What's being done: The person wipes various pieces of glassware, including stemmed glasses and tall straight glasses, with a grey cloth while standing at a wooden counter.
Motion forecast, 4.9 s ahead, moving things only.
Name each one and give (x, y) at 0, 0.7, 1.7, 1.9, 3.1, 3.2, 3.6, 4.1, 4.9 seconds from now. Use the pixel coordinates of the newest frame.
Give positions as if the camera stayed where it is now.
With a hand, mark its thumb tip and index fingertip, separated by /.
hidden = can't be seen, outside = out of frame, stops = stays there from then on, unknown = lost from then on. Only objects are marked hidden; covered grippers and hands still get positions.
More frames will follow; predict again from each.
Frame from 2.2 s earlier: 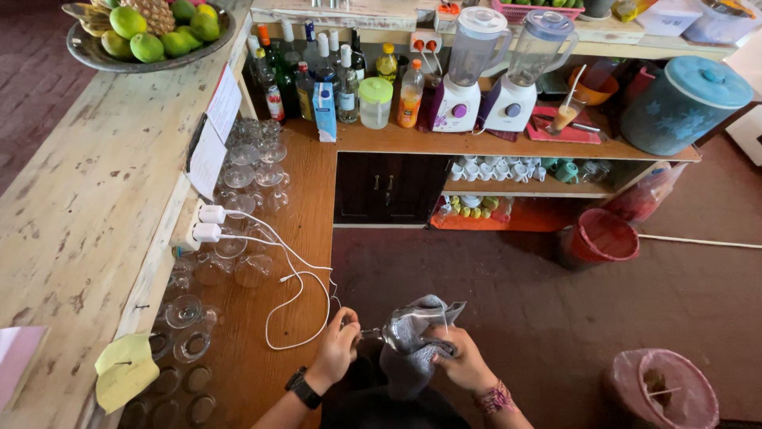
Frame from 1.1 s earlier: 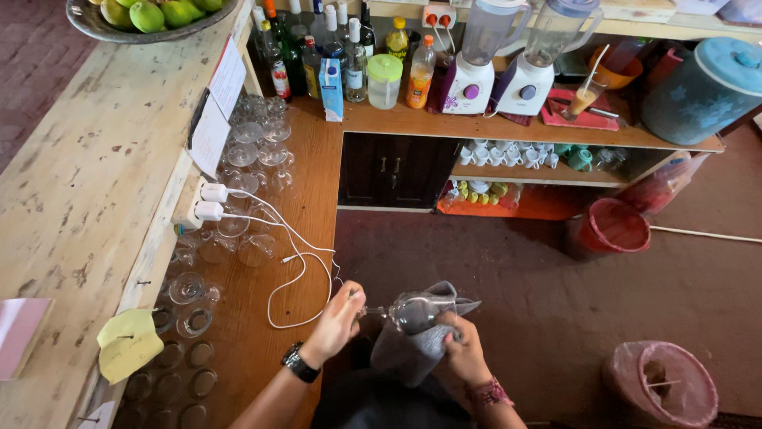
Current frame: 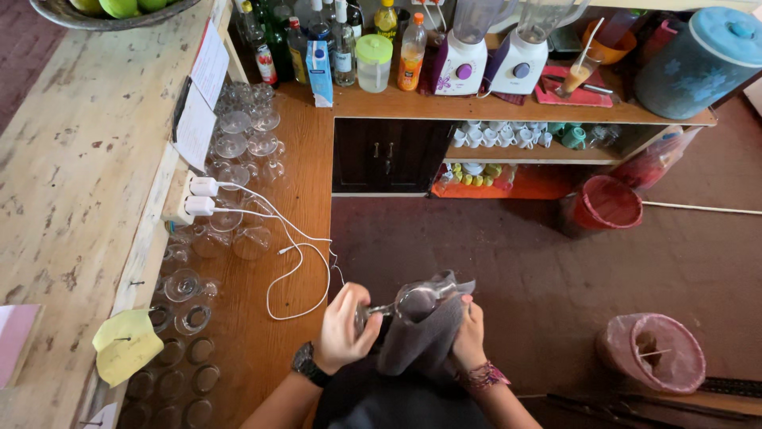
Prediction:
grey cloth: (423, 332) (438, 320) (480, 305) (458, 282) (438, 230) (434, 232) (457, 258) (412, 274) (416, 293)
curvy stemmed hurricane glass: (416, 302) (419, 305) (423, 314) (421, 317) (414, 227) (416, 228) (430, 249) (405, 219) (401, 232)
left hand: (376, 315)/(367, 306) (392, 329)/(384, 333) (395, 332)/(396, 357) (388, 322)/(387, 356) (407, 272)/(408, 277) (410, 276)/(407, 275) (421, 283)/(427, 304) (401, 257)/(414, 260) (414, 266)/(398, 235)
right hand: (463, 296)/(442, 308) (449, 290)/(444, 296) (513, 265)/(478, 257) (480, 264)/(455, 260) (424, 253)/(438, 221) (422, 250)/(431, 217) (479, 220)/(435, 207) (412, 250)/(406, 243) (409, 263)/(404, 254)

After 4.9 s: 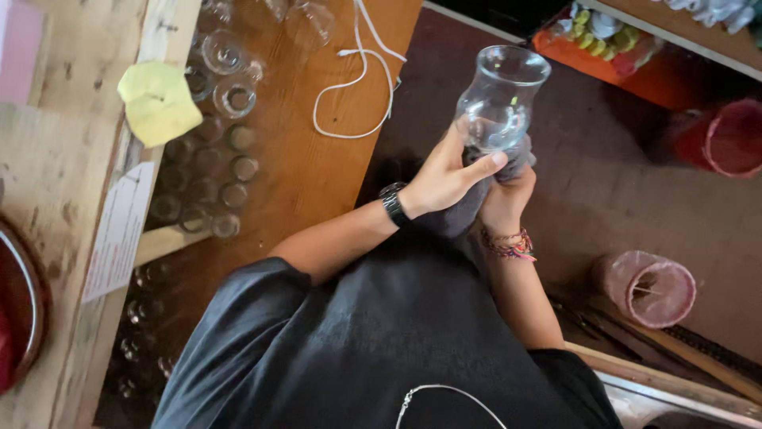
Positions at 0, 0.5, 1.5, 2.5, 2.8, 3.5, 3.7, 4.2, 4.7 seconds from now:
grey cloth: (479, 191) (454, 159) (471, 162) (507, 157) (502, 160) (488, 162) (483, 160) (479, 160) (486, 156)
curvy stemmed hurricane glass: (497, 110) (414, 96) (409, 108) (271, 64) (277, 52) (267, 58) (265, 62) (266, 71) (266, 71)
left hand: (498, 158)/(489, 112) (435, 110)/(456, 127) (426, 156)/(439, 147) (294, 65)/(281, 46) (298, 56)/(285, 38) (287, 58)/(276, 49) (282, 61)/(274, 61) (306, 95)/(291, 97) (268, 172)/(221, 158)
right hand: (486, 152)/(484, 139) (443, 175)/(449, 159) (457, 170)/(463, 159) (501, 160)/(508, 148) (495, 162)/(502, 148) (482, 162)/(488, 150) stops

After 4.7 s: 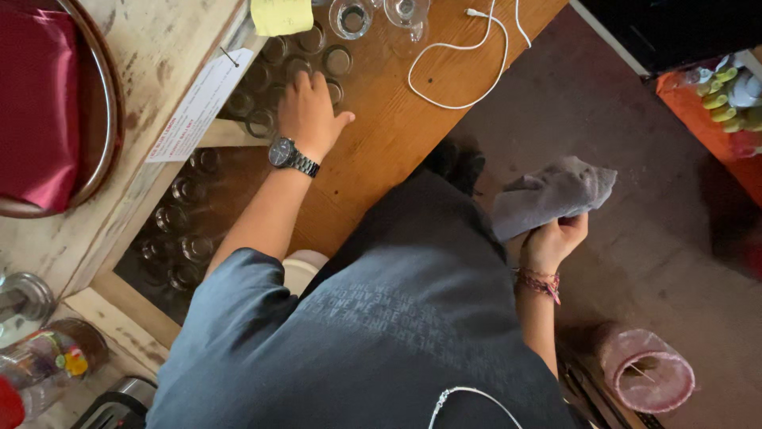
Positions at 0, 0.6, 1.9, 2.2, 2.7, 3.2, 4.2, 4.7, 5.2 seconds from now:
grey cloth: (555, 194) (553, 198) (571, 230) (598, 233) (601, 224) (568, 238) (523, 219) (537, 215) (545, 190)
tall straight glass: (332, 93) (347, 113) (547, 198) (556, 201) (566, 197) (598, 179) (569, 141) (554, 127) (428, 126)
left hand: (350, 114)/(318, 80) (363, 128)/(345, 91) (489, 212)/(513, 165) (507, 184)/(518, 165) (506, 210)/(531, 173) (516, 203)/(524, 186) (518, 159)/(542, 160) (499, 143)/(532, 152) (403, 150)/(399, 106)
right hand: (549, 196)/(558, 187) (546, 208)/(562, 193) (620, 238)/(601, 194) (618, 249)/(623, 211) (629, 236)/(636, 203) (557, 201)/(577, 164) (484, 208)/(501, 188) (505, 186)/(544, 177) (500, 167)/(517, 164)

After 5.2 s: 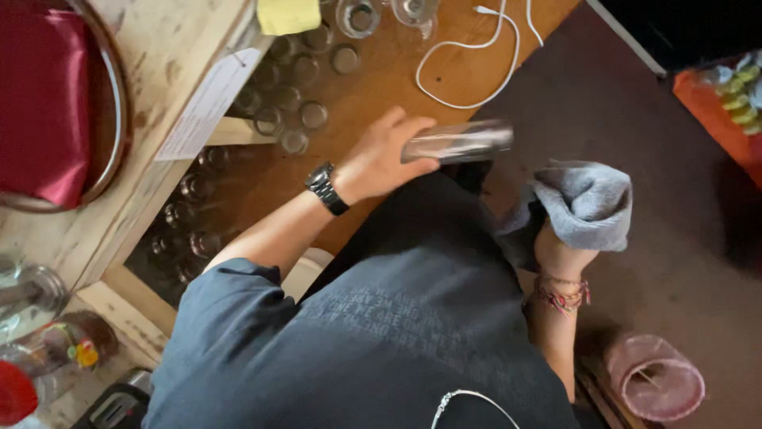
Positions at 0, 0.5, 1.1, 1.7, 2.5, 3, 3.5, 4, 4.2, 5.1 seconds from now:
grey cloth: (580, 209) (557, 200) (548, 205) (543, 206) (540, 203) (536, 204) (530, 205) stops
tall straight glass: (458, 143) (345, 125) (337, 115) (330, 104) (327, 104) (328, 104) (324, 104) (325, 102) (327, 103) (355, 120)
left hand: (432, 165)/(429, 122) (361, 141)/(344, 109) (352, 129)/(335, 105) (347, 124)/(332, 79) (342, 119)/(328, 77) (342, 121)/(331, 79) (330, 117)/(327, 78) (341, 122)/(330, 84) (348, 121)/(319, 87) (363, 139)/(355, 95)
right hand: (532, 184)/(551, 182) (517, 183)/(532, 176) (513, 205)/(511, 191) (509, 205)/(513, 189) (508, 210)/(514, 192) (503, 214)/(513, 193) (500, 212)/(504, 194) (502, 209)/(507, 190) (502, 211)/(503, 192) (504, 214)/(515, 192)

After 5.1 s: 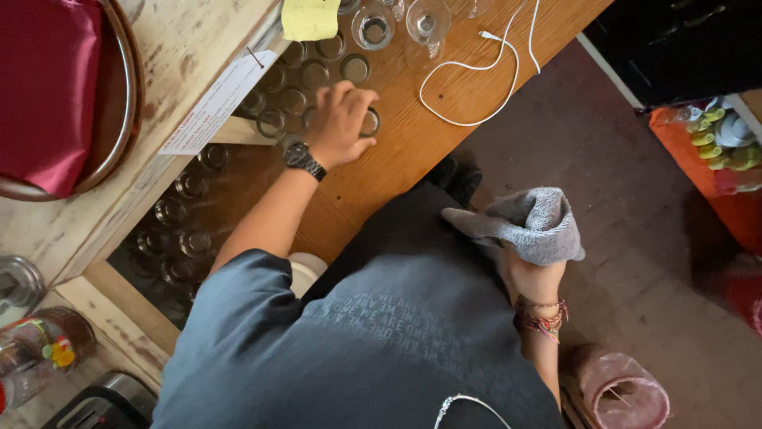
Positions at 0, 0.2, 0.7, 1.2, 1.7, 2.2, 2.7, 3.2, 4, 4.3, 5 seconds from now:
grey cloth: (530, 225) (528, 226) (528, 224) (528, 222) (526, 220) (526, 221) (534, 230) (545, 234) (536, 235) stops
tall straight glass: (366, 122) (378, 113) (380, 93) (380, 103) (344, 107) (338, 101) (344, 96) stops
white charging cable: (502, 40) (502, 40) (502, 40) (502, 40) (502, 40) (502, 40) (502, 40) (502, 40) (510, 60) (516, 70) (524, 77)
left hand: (373, 141)/(374, 97) (386, 132)/(389, 89) (386, 111)/(394, 73) (390, 122)/(391, 79) (360, 121)/(349, 80) (351, 114)/(344, 78) (463, 132)/(462, 95) (465, 107)/(451, 62) (452, 120)/(439, 95) (470, 130)/(458, 106) (503, 92)/(492, 78)

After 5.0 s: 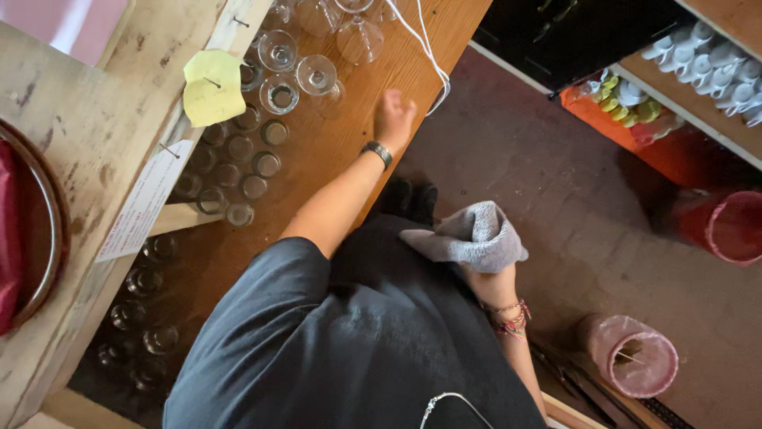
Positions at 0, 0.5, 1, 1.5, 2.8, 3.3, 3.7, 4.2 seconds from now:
grey cloth: (475, 238) (468, 230) (516, 220) (519, 201) (543, 242) (526, 233) (536, 243) (521, 249)
martini glass: (358, 33) (345, 9) (402, 102) (440, 188) (460, 202) (452, 198) stops
left hand: (413, 101)/(399, 92) (354, 2)/outside (406, 96)/(411, 98) (483, 250)/(510, 234) (488, 241)/(514, 246) (483, 244)/(505, 247) (485, 247)/(505, 250) (487, 251)/(509, 251)
right hand: (449, 243)/(453, 227) (449, 251)/(470, 219) (490, 244)/(520, 211) (498, 245)/(510, 219) (604, 235)/(559, 194) (538, 242)/(526, 213) (558, 249)/(544, 207) (555, 229)/(535, 209)

